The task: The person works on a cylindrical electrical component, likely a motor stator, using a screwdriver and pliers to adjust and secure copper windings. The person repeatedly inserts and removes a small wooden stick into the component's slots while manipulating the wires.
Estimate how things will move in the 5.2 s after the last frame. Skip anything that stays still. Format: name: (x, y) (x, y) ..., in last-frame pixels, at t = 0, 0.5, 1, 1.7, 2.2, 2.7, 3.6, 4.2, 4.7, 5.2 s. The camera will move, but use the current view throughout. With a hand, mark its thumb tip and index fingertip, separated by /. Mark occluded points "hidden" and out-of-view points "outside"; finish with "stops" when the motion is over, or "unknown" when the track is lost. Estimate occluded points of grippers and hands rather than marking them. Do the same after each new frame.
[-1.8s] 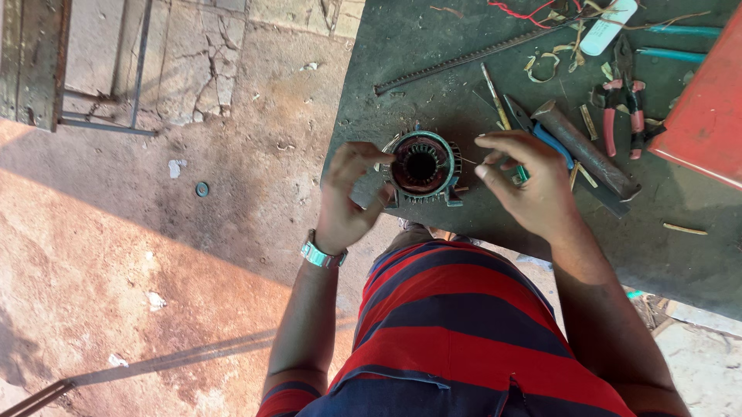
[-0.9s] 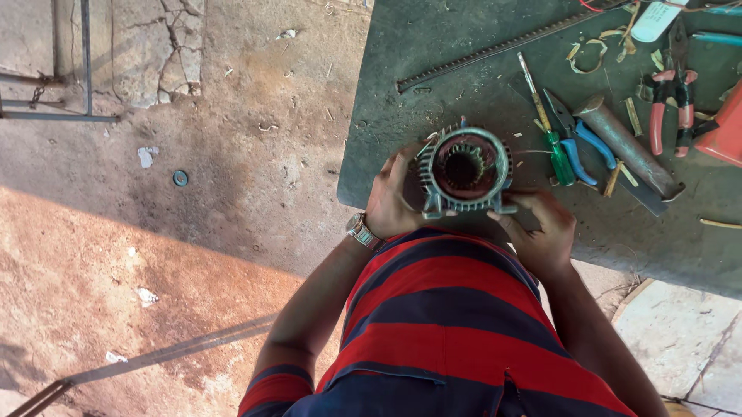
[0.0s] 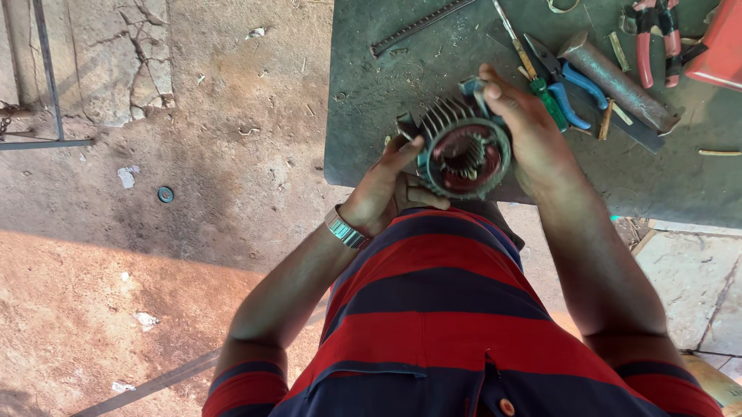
finned motor stator with copper windings: (461, 151) (450, 142) (453, 142) (452, 141) (453, 141) (452, 143) (446, 141) stops
left hand: (407, 131)/(433, 140) (402, 134)/(385, 129) (444, 128)/(434, 109) (435, 131)/(434, 101) (435, 122)/(432, 96) (431, 121)/(431, 96) (419, 116)/(429, 94) (415, 117)/(427, 97) (416, 120)/(426, 98) (418, 123)/(427, 98)
right hand: (492, 89)/(479, 74) (476, 112)/(474, 81) (491, 113)/(477, 92) (472, 150)/(478, 87) (458, 170)/(473, 143) (434, 175)/(453, 135) (425, 180)/(440, 145) (419, 184)/(432, 147) stops

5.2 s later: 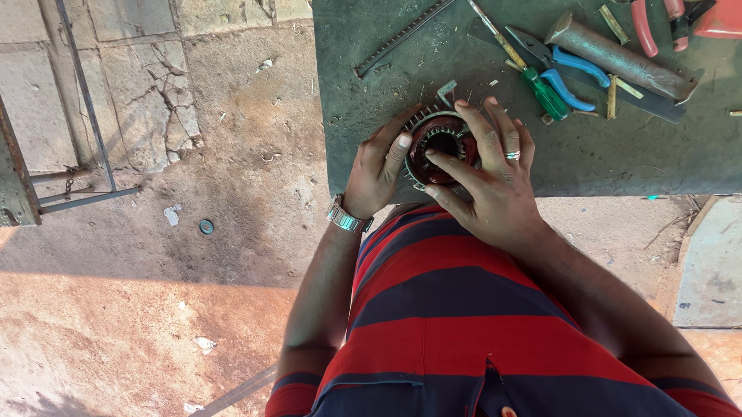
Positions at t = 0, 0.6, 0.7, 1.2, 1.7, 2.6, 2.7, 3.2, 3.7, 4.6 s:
finned motor stator with copper windings: (441, 147) (441, 148) (441, 148) (458, 137) (462, 110) (470, 111) (470, 111) (477, 103) stops
green-handled screwdriver with yellow sleeve: (526, 71) (526, 71) (526, 71) (526, 71) (526, 71) (535, 67) (530, 71) (565, 49) (728, 96) (624, 144)
left hand: (407, 135)/(416, 107) (419, 188)/(376, 106) (435, 213)/(371, 130) (433, 161)/(400, 132) (424, 140)/(440, 170) (367, 126)/(370, 144) (356, 117)/(359, 137) (509, 129)/(492, 131) (501, 125)/(498, 116) (505, 127)/(492, 116)
right hand: (426, 194)/(430, 159) (454, 185)/(452, 157) (476, 185)/(496, 114) (484, 149)/(497, 97) (504, 80)/(520, 101) (549, 108)/(555, 82) (564, 94)/(569, 76) (601, 67)/(611, 42) outside (610, 180)/(653, 155)

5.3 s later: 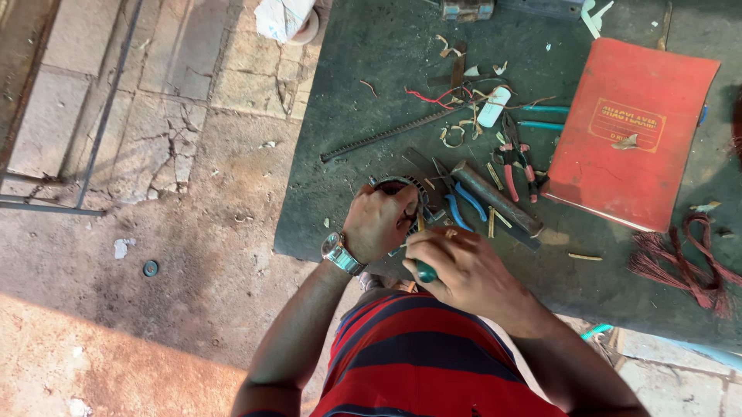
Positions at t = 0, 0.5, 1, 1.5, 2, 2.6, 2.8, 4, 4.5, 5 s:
green-handled screwdriver with yellow sleeve: (422, 249) (448, 245) (439, 247) (479, 235) (479, 246) (510, 244) (503, 247) (442, 242) (516, 234) (535, 215)
left hand: (404, 220)/(409, 204) (405, 222)/(402, 210) (404, 223)/(401, 216) (408, 224)/(401, 216) (405, 222)/(397, 165) (405, 217)/(395, 161) (397, 205)/(389, 161) (398, 223)/(392, 178) (400, 200)/(399, 177) (385, 229)/(401, 194)
right hand: (410, 268)/(416, 256) (444, 273)/(446, 264) (423, 263)/(431, 250) (504, 244)/(499, 242) (483, 262)/(494, 256) (519, 254)/(536, 251) (511, 260)/(527, 255) (442, 264)/(451, 259) (522, 243)/(537, 243) (530, 238)/(533, 226)

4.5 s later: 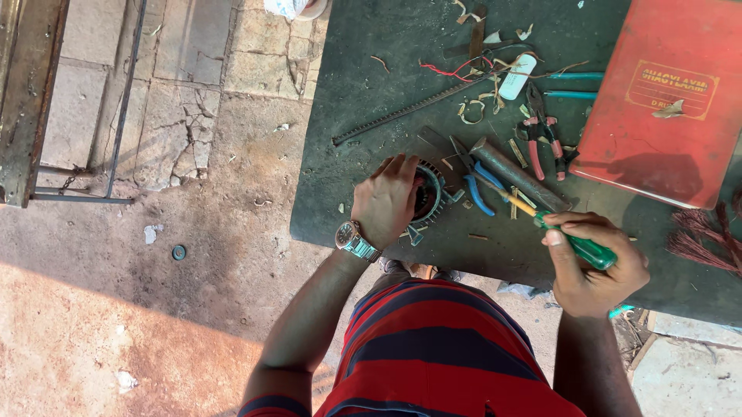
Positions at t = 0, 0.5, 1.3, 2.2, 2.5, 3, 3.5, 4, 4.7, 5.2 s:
finned motor stator with copper windings: (417, 193) (411, 194) (406, 189) (408, 189) (406, 191) (402, 199) stops
green-handled screwdriver with yellow sleeve: (543, 218) (564, 194) (519, 141) stops
long teal-handled pincers: (568, 86) (568, 86) (568, 86) (605, 77) (714, 104) (523, 260) (392, 283) (387, 286) (387, 274) (389, 283)
red notebook: (668, 97) (668, 97) (681, 96) (713, 81) (668, 75) stops
left hand: (416, 183)/(415, 158) (401, 214)/(417, 176) (432, 183)/(423, 176) (441, 181)/(429, 176) (436, 181)/(425, 175) (448, 239)/(445, 216) (404, 298)/(400, 263) (398, 293)/(397, 273) (388, 280)/(385, 261) (356, 260)/(354, 246)
right hand: (550, 227)/(566, 227) (558, 219)/(562, 207) (576, 142)/(604, 99) (600, 90)/(613, 59) (665, 116)/(713, 91) (543, 242)/(516, 216) (423, 269)/(424, 232) (426, 271)/(435, 251) (422, 264)/(431, 246) (557, 261)/(552, 259)

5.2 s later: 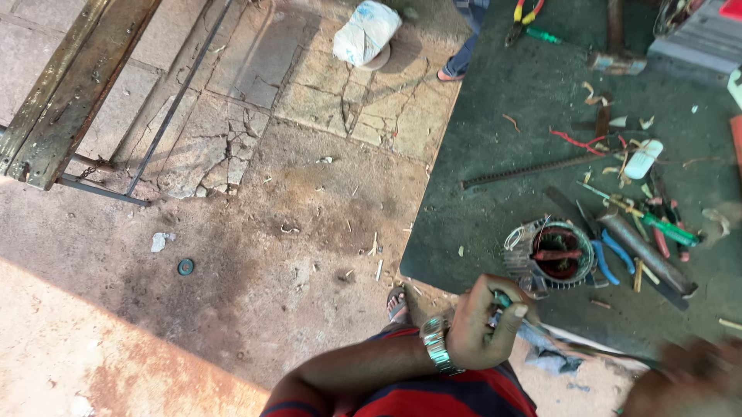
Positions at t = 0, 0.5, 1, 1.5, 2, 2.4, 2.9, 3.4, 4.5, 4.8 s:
finned motor stator with copper windings: (553, 254) (553, 254) (553, 254) (553, 254) (553, 254) (553, 254) (553, 254) (563, 277) (563, 278) (561, 271)
long teal-handled pincers: (562, 342) (582, 301) (589, 314) (587, 297) (586, 302) (585, 303) (581, 326) (587, 334) (582, 332) (584, 325)
left hand: (530, 312)/(526, 297) (516, 345)/(527, 321) (553, 383)/(555, 360) (573, 356)/(581, 345) (572, 347)/(580, 338) (595, 316)/(596, 332) (616, 352)/(608, 347) (613, 374)/(588, 364) (604, 367)/(597, 351) (595, 366)/(577, 353)
right hand: (713, 343)/(708, 340) (710, 347)/(692, 365) outside/(728, 388) (724, 297)/(664, 310) (652, 333)/(621, 331) (638, 377)/(629, 360) (591, 411)/(591, 386) (573, 396)/(562, 395) (547, 388)/(550, 394) (559, 383)/(561, 391)

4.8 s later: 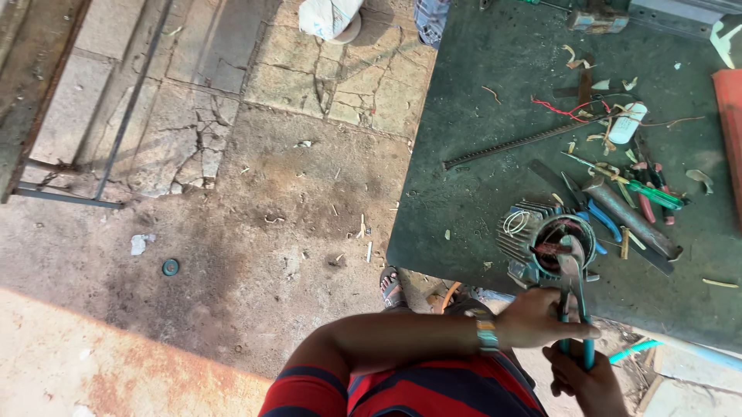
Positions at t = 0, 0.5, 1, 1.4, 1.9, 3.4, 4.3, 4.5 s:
finned motor stator with copper windings: (548, 244) (541, 228) (542, 230) (545, 231) (545, 233) (546, 235) (554, 225) (546, 224)
long teal-handled pincers: (573, 295) (569, 275) (600, 278) (615, 257) (563, 267) (584, 280) (565, 264) (560, 248)
left hand: (585, 336)/(567, 324) (491, 184)/(494, 180) (565, 204)/(566, 187) (568, 196)/(558, 197) (566, 197)/(558, 192) (565, 202)/(559, 199) (536, 170)/(550, 197) (540, 172)/(546, 195)
right hand: (550, 351)/(552, 358) (587, 325)/(590, 300) (662, 331)/(654, 316) (699, 290)/(671, 286) (516, 330)/(540, 328) (593, 324)/(615, 335) (584, 302)/(553, 289) (565, 295)/(558, 282)

